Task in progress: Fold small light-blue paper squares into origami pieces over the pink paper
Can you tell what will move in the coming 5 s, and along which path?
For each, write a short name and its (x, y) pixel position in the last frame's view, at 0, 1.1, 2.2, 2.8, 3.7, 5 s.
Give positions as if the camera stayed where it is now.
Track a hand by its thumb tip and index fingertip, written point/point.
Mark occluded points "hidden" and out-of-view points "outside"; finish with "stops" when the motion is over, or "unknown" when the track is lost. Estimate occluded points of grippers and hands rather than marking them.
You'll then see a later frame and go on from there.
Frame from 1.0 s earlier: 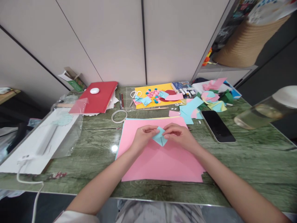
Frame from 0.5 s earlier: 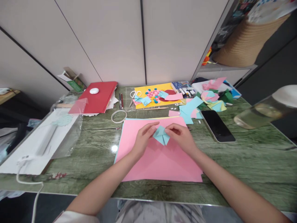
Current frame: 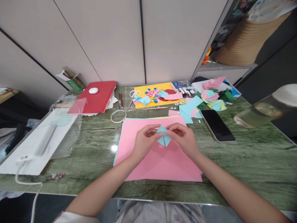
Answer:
left hand: (162, 134)/(160, 126) (162, 136)/(160, 129) (162, 137)/(161, 130) (163, 136)/(161, 129) (163, 137)/(166, 135) (164, 138)/(165, 128)
right hand: (167, 132)/(169, 134) (168, 133)/(173, 133) (168, 132)/(171, 127) (168, 133)/(171, 127) (169, 132)/(171, 127) (173, 128)/(174, 122)

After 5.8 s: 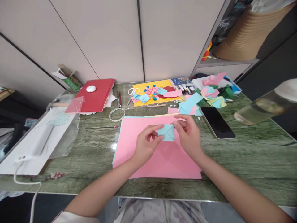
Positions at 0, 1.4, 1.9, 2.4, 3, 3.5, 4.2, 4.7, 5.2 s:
left hand: (164, 137)/(164, 126) (164, 137)/(165, 130) (163, 137)/(163, 129) (162, 135)/(163, 128) (164, 141)/(165, 127) (161, 140)/(165, 126) (164, 138)/(164, 127) (164, 137)/(165, 133) (164, 137)/(166, 129)
right hand: (176, 122)/(175, 118) (166, 130)/(167, 129) (167, 129)/(168, 129) (166, 129)/(167, 128) (167, 128)/(167, 127) (168, 127)/(168, 126) (168, 125)/(167, 128) (169, 125)/(170, 131) (174, 122)/(177, 130)

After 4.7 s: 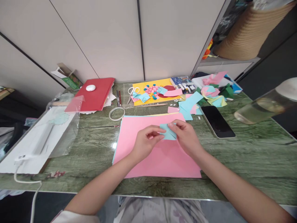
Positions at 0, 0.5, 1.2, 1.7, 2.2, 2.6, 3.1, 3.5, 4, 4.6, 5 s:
left hand: (164, 136)/(165, 132) (164, 136)/(166, 129) (163, 136)/(165, 128) (163, 136)/(165, 128) (163, 134)/(164, 126) (163, 135)/(164, 125) stops
right hand: (169, 124)/(170, 130) (174, 121)/(177, 130) (167, 126)/(174, 133) (172, 122)/(178, 133) (164, 129)/(165, 133) (163, 131)/(161, 131) (164, 132)/(166, 135) (165, 132)/(166, 133) (171, 124)/(178, 131) (167, 128)/(165, 127) (164, 131)/(163, 129)

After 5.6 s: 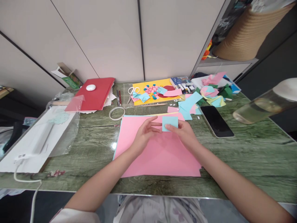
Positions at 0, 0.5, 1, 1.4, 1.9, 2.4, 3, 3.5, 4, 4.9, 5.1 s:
light-blue folded origami paper: (170, 123) (168, 126) (165, 127) (164, 129) (163, 131) (160, 129) (161, 128) (165, 131) (163, 133) (162, 130) (160, 127)
left hand: (158, 134)/(159, 118) (162, 135)/(161, 127) (164, 135)/(161, 130) (163, 133)/(160, 128) (162, 132)/(160, 128) (160, 130)/(158, 126) (160, 131)/(158, 129) (161, 130)/(156, 134) (158, 128)/(156, 134) (159, 129)/(154, 124) (155, 127)/(153, 125)
right hand: (166, 126)/(164, 124) (164, 128)/(163, 126) (163, 129)/(163, 129) (164, 129)/(166, 134) (166, 127)/(167, 132) (172, 121)/(168, 130) (161, 134)/(160, 129) (159, 136)/(163, 133) (161, 134)/(167, 136) (161, 133)/(161, 137) (168, 123)/(163, 132)

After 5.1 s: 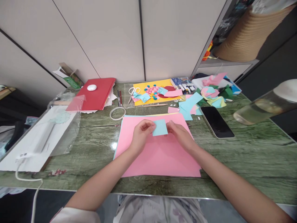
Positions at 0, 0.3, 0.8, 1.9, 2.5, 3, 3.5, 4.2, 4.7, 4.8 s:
light-blue folded origami paper: (160, 128) (159, 126) (160, 129) (164, 133) stops
left hand: (156, 127)/(154, 125) (154, 125)/(155, 121) (156, 127)/(156, 119) (161, 131)/(160, 125) stops
right hand: (168, 123)/(163, 132) (166, 125)/(164, 133) (165, 130)/(162, 120) (163, 129)/(166, 126) (164, 128)/(166, 131) (165, 129)/(166, 130) (168, 125)/(169, 131) (163, 130)/(166, 133) (167, 126)/(168, 131) (169, 124)/(171, 131)

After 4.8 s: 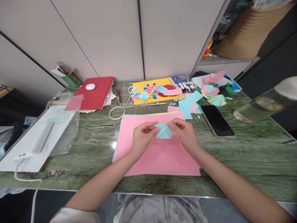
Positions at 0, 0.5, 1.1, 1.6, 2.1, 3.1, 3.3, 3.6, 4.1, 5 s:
left hand: (160, 129)/(158, 123) (160, 130)/(158, 123) (159, 130)/(157, 124) (159, 129)/(157, 123) (158, 129)/(156, 123) (157, 127)/(154, 122) (157, 127)/(154, 122) (158, 129)/(157, 123) (164, 136)/(161, 125) (164, 137)/(165, 133)
right hand: (169, 123)/(170, 130) (167, 124)/(170, 132) (163, 129)/(162, 131) (161, 132)/(159, 133) (159, 134)/(160, 137) (158, 137)/(157, 134) (158, 137)/(156, 133) (164, 129)/(163, 131) (164, 130)/(163, 132) (169, 124)/(172, 130)

